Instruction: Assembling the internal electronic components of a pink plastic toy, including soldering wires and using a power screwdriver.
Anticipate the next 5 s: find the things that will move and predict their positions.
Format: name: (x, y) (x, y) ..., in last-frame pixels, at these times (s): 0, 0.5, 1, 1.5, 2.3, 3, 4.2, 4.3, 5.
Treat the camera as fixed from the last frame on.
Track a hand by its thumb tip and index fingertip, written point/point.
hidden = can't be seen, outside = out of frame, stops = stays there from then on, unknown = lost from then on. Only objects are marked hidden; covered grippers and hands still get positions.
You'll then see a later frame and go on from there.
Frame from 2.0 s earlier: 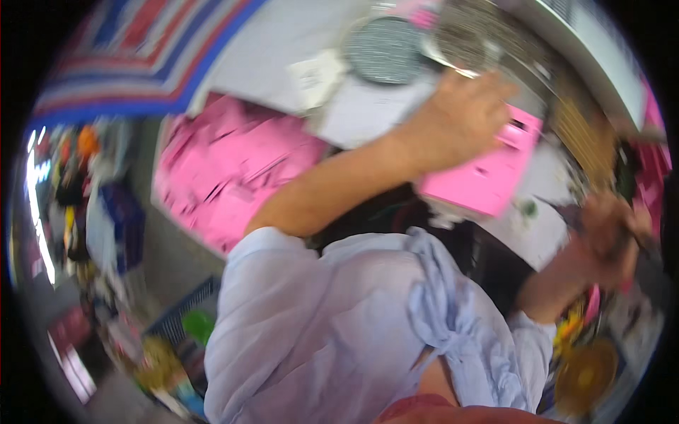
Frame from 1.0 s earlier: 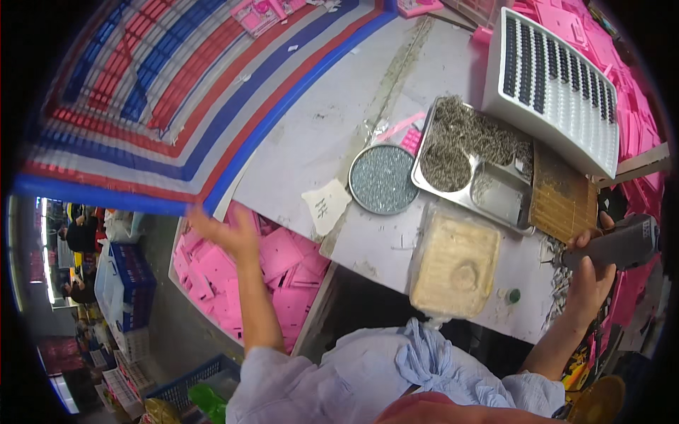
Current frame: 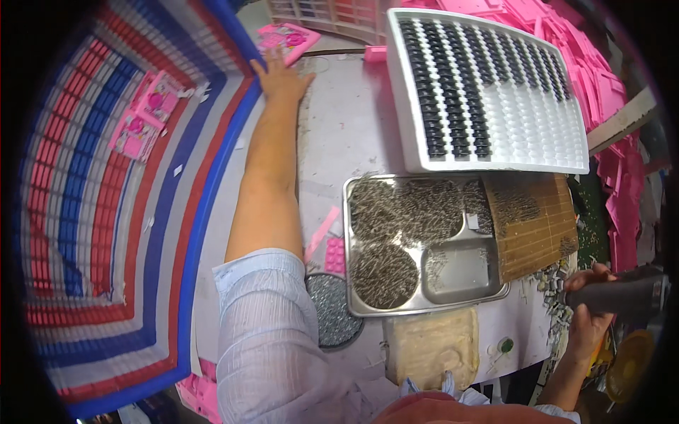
dark grey power screwdriver: (621, 295) (622, 278) (593, 179) stops
pink toy housing with circuit board: (285, 41) (298, 42) (442, 386) (443, 368) (439, 356) stops
left hand: (311, 77)/(290, 61) (275, 59)/(260, 42) (396, 409)/(396, 327) (419, 389)/(427, 380) (449, 383)/(450, 352) (443, 400)/(453, 390) (399, 393)/(400, 389) stops
right hand: (577, 305)/(604, 264) (584, 301)/(614, 271) (477, 321)/(442, 325) (466, 337)/(468, 316) (477, 334)/(466, 324) outside (553, 276)/(554, 265) (572, 245)/(571, 234) (484, 64)/(484, 54)

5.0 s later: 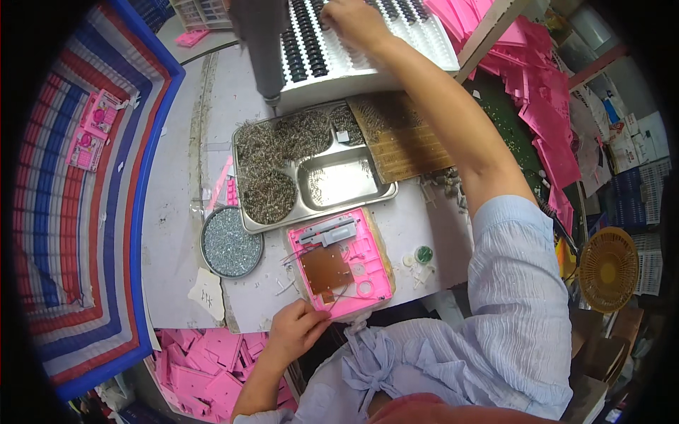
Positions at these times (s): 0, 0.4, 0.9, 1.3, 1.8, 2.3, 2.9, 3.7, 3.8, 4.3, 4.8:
small round black speaker: hidden (386, 237) (361, 287) stops
white plastic latch: hidden hidden hidden hidden hidden hidden (434, 236) (377, 303) (392, 313) (437, 280) (405, 260)
small metal coil spring: hidden hidden hidden hidden hidden hidden hidden hidden (375, 330) (423, 291) (384, 263)
left hand: (328, 323)/(325, 317) (327, 321)/(324, 315) (327, 319)/(325, 311) (325, 320)/(325, 312) (325, 322)/(322, 314) (310, 213)/(308, 209) (336, 198)/(335, 184) (363, 318)/(353, 308) (371, 343)/(366, 320) (349, 267)/(347, 262) (343, 271)/(340, 268)
right hand: (329, 12)/(329, 4) (407, 221)/(402, 210) (370, 284)/(362, 278) (371, 289)/(370, 282) (419, 226)/(418, 216) (432, 213)/(433, 198) (436, 248)/(436, 228) (384, 312)/(372, 295) (403, 312)/(387, 298) (450, 276)/(427, 270) (413, 267)/(404, 252)

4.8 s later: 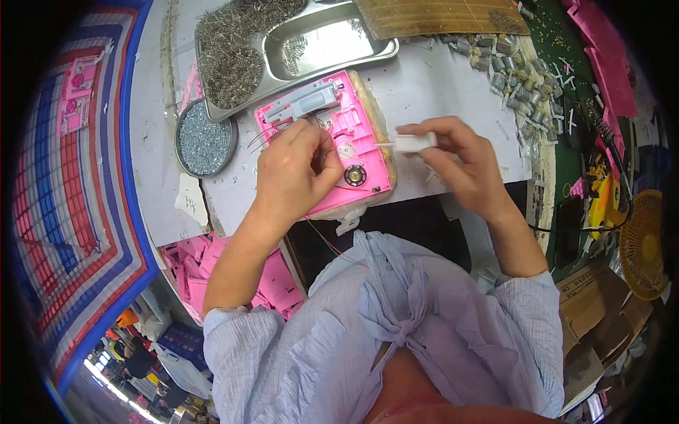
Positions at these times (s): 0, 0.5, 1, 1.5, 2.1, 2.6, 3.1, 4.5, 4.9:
white plastic latch: (415, 142) (425, 125) (453, 123) (448, 126) (399, 147) (353, 148) (351, 149) hidden (356, 148)
small metal coil spring: (385, 144) (394, 124) (421, 119) (417, 121) (367, 146) (334, 155) (335, 155) hidden hidden
small silver motor: hidden hidden hidden hidden hidden hidden hidden (430, 134) (447, 138)
left hand: (332, 155)/(326, 150) (340, 160)/(343, 152) (343, 158)/(340, 148) (354, 143)/(345, 133) (333, 140)/(329, 135) (319, 143)/(315, 142) (322, 143)/(319, 143) (415, 144)/(405, 142) outside
right hand: (425, 153)/(413, 132) (435, 139)/(431, 114) (459, 138)/(458, 114) (453, 141)/(452, 117) (410, 158)/(403, 135) (373, 150)/(361, 137) (368, 154)/(353, 139) (416, 153)/(417, 112) (442, 156)/(444, 120)

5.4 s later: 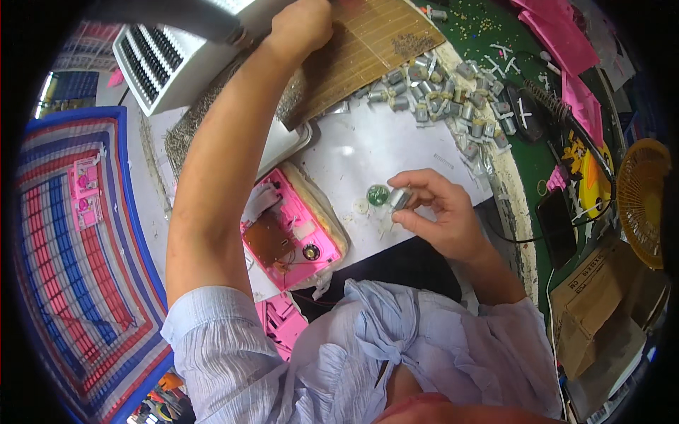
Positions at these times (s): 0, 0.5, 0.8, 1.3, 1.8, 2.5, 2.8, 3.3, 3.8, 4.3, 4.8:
small silver motor: (400, 198) (417, 184) (394, 183) (385, 191) (328, 258) (319, 270) (317, 273) (310, 261) (308, 196) (303, 201) hidden
left hand: (316, 27)/(311, 24) (328, 22)/(310, 15) (354, 64)/(347, 57) (324, 275)/(324, 268) (325, 275)/(310, 258) (309, 274)/(295, 273) (310, 274)/(297, 273) (308, 269)/(292, 267) (307, 240)/(301, 235) (261, 237)/(252, 236) (272, 243)/(265, 245)
right hand: (395, 217)/(389, 185) (412, 206)/(407, 172) (403, 195)/(388, 172) (389, 214)/(372, 183) (330, 276)/(313, 245) (325, 277)/(307, 265) (326, 281)/(303, 273) (330, 266)/(306, 263) (317, 207)/(302, 187) (309, 205)/(299, 192) (270, 228)/(253, 229)

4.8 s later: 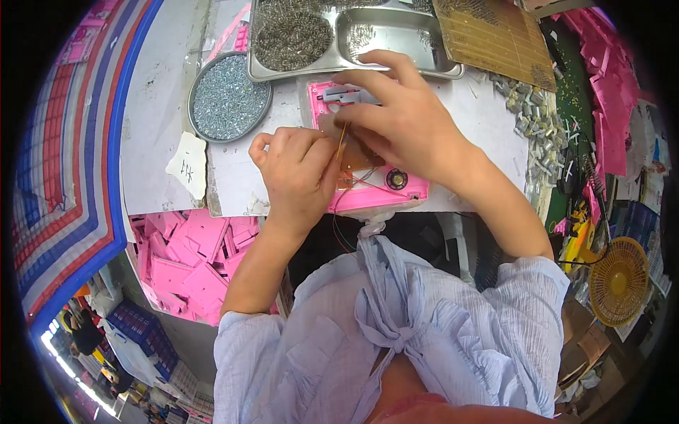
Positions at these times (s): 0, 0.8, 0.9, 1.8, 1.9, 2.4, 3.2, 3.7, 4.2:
black soldering iron: (597, 191) (597, 191) (597, 191) (597, 191) (597, 191) (600, 222) (488, 192) (478, 198) (489, 198)
left hand: (337, 148)/(334, 145) (320, 139)/(318, 129) (331, 148)/(333, 131) (380, 127)/(380, 123) (380, 126)/(376, 121) (395, 135)/(391, 133) stops
right hand: (364, 129)/(349, 116) (374, 135)/(367, 123) (387, 139)/(380, 125) (453, 149)/(456, 138) (530, 173)/(534, 166) (605, 239)/(604, 226) (450, 203)/(468, 186) (441, 202)/(456, 187) (453, 206)/(473, 193)

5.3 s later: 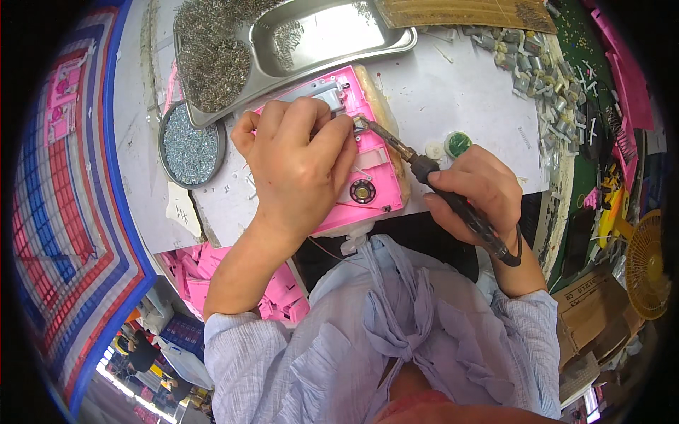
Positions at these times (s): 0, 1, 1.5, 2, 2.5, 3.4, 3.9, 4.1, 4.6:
black soldering iron: (449, 193) (469, 200) (441, 205) (263, 157) (232, 146) (240, 170) (296, 203) (306, 226) (300, 221)
left hand: (348, 134)/(346, 127) (346, 134)/(346, 126) (275, 163)/(269, 151) (298, 124)/(294, 117) (304, 127)/(304, 120) (303, 127)/(301, 128) (309, 133)/(299, 137) stops
right hand: (425, 191)/(433, 177) (445, 188)/(456, 175) (448, 182)/(459, 165) (356, 136)/(344, 77) (311, 112)/(281, 59) (324, 131)/(296, 91) (398, 152)/(408, 113) (409, 172)/(411, 145) (389, 176)/(380, 161)

